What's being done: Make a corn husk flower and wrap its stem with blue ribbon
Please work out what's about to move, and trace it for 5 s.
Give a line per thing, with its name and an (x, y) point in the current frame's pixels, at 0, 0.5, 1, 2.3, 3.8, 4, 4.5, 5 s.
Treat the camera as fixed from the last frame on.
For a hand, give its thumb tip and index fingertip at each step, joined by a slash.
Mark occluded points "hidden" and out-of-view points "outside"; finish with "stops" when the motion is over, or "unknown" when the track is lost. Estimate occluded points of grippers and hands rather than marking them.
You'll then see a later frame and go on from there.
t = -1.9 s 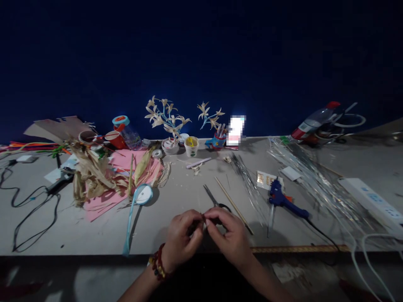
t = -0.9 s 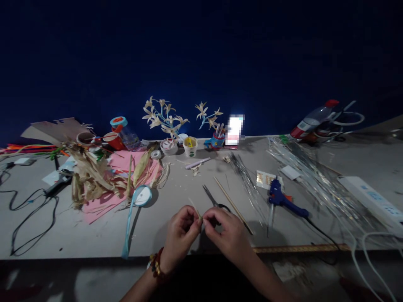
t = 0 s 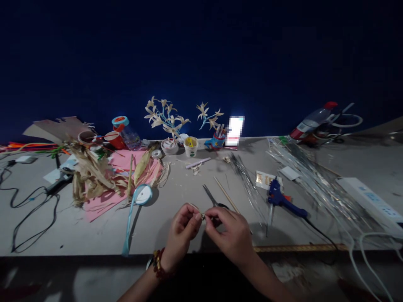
left hand: (200, 213)/(198, 218) (201, 212)/(198, 215) (201, 212)/(198, 216) (201, 220)/(208, 209) (207, 223)/(207, 220) (204, 223)/(207, 221) (202, 220)/(204, 220) (199, 219)/(200, 220)

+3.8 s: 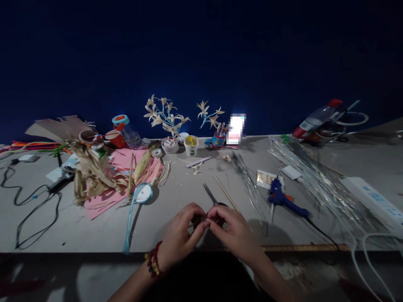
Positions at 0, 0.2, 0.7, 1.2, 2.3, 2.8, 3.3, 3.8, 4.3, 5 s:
left hand: (206, 222)/(206, 219) (204, 222)/(206, 220) (201, 219)/(204, 220) (198, 218)/(199, 219) (202, 215)/(204, 218) (202, 215)/(200, 218) (202, 214)/(200, 219) (198, 212)/(197, 215) (198, 212)/(197, 217) (194, 215)/(192, 213)
right hand: (209, 219)/(209, 222) (208, 219)/(209, 222) (209, 218)/(209, 222) (212, 216)/(212, 222) (214, 220)/(213, 224) (206, 220)/(202, 218) (207, 219)/(202, 217) (209, 217)/(202, 213) (206, 218)/(206, 213) (207, 219)/(205, 222)

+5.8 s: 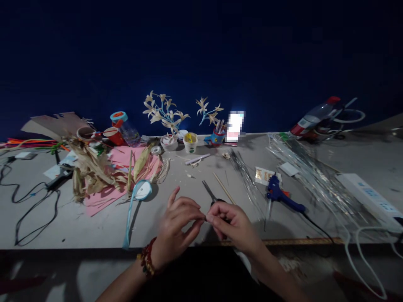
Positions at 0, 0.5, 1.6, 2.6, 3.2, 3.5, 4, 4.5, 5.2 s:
thin corn husk strip: (206, 220) (207, 220) (208, 219) (210, 221) (210, 216) (208, 215) (205, 213) (201, 211) (200, 213)
left hand: (200, 218)/(207, 220) (199, 219)/(204, 221) (202, 218)/(205, 225) (203, 218)/(208, 223) (199, 215)/(206, 216) (199, 215)/(205, 218) (198, 216)/(207, 218) (195, 211)/(201, 214) (193, 215)/(199, 218)
right hand: (206, 215)/(210, 223) (209, 214)/(213, 223) (211, 214)/(215, 223) (212, 214)/(217, 223) (216, 211)/(220, 221) (215, 213)/(215, 220) (209, 214)/(207, 219) stops

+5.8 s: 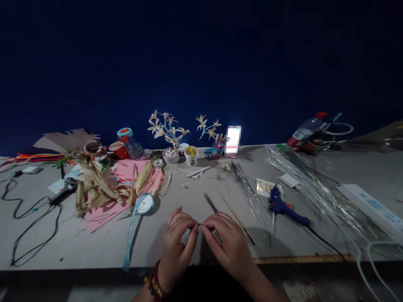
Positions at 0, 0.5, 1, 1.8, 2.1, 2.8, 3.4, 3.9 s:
thin corn husk strip: (200, 225) (202, 229) (203, 225) (209, 227) (208, 219) (194, 205) (185, 197) (185, 197)
black-handled scissors: (215, 210) (215, 210) (215, 210) (215, 210) (215, 210) (215, 210) (216, 210) (227, 219)
thin silver wire: hidden hidden hidden hidden hidden (218, 192) (205, 208) (208, 218)
left hand: (195, 228)/(199, 231) (197, 229)/(200, 232) (200, 225)/(205, 227) (202, 228)/(206, 231) (199, 219)/(201, 224) (211, 203)/(216, 194) (204, 201)/(203, 206) (205, 206)/(204, 211)

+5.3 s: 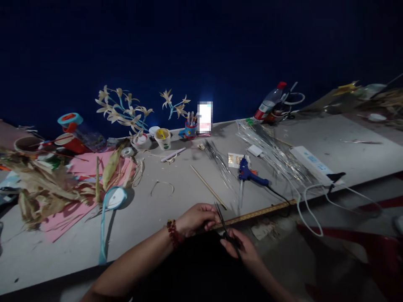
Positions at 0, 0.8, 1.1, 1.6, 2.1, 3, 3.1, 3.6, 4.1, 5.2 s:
thin corn husk strip: (162, 183) (162, 183) (162, 183) (162, 183) (162, 183) (162, 183) (162, 183) (162, 183) (163, 187) (172, 186)
black-handled scissors: (226, 232) (216, 229) (215, 226) (212, 226) (212, 221) (205, 171) stops
thin silver wire: (218, 221) (207, 220) (204, 215) (203, 218) (198, 213) (181, 210) (179, 210) (172, 204) (177, 201) (181, 190)
left hand: (221, 219)/(216, 222) (210, 217)/(204, 219) (206, 213)/(202, 216) (204, 215)/(199, 218) (201, 209)/(198, 212) (180, 204)/(179, 207) (179, 206)/(177, 210) (173, 202)/(172, 205) (159, 189)/(160, 187) (167, 189)/(173, 187)
right hand: (219, 239)/(231, 245) (209, 233)/(220, 239) (208, 229)/(222, 236) (204, 231)/(215, 235) (205, 223)/(221, 231) (207, 175)/(214, 173) (206, 175)/(213, 171) (204, 177)/(208, 177) (179, 201)/(180, 206) (185, 192)/(184, 194)

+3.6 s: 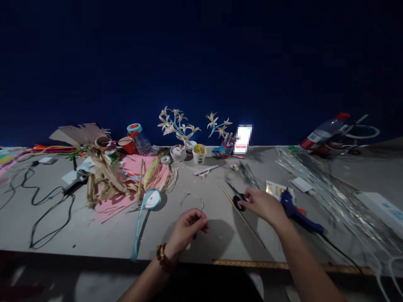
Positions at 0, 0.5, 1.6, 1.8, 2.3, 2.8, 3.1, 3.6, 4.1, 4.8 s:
thin corn husk strip: (193, 195) (195, 200) (204, 201) (209, 213) (212, 218) (217, 221) stops
thin silver wire: (207, 221) (210, 219) (214, 209) (218, 212) (218, 222) (222, 217) stops
left hand: (209, 218)/(205, 222) (192, 201)/(192, 199) (200, 203)/(205, 203) (198, 220)/(209, 220) (206, 217)/(209, 219) (220, 219)/(217, 217) (220, 217)/(217, 214) (221, 221)/(219, 218) stops
right hand: (238, 201)/(242, 201) (212, 220)/(212, 225) (219, 211)/(218, 213) (222, 214)/(221, 217) (221, 224)/(220, 227) (226, 222)/(226, 227) (227, 225)/(226, 229) (226, 226)/(225, 232) (225, 227)/(225, 234) (225, 223)/(224, 230)

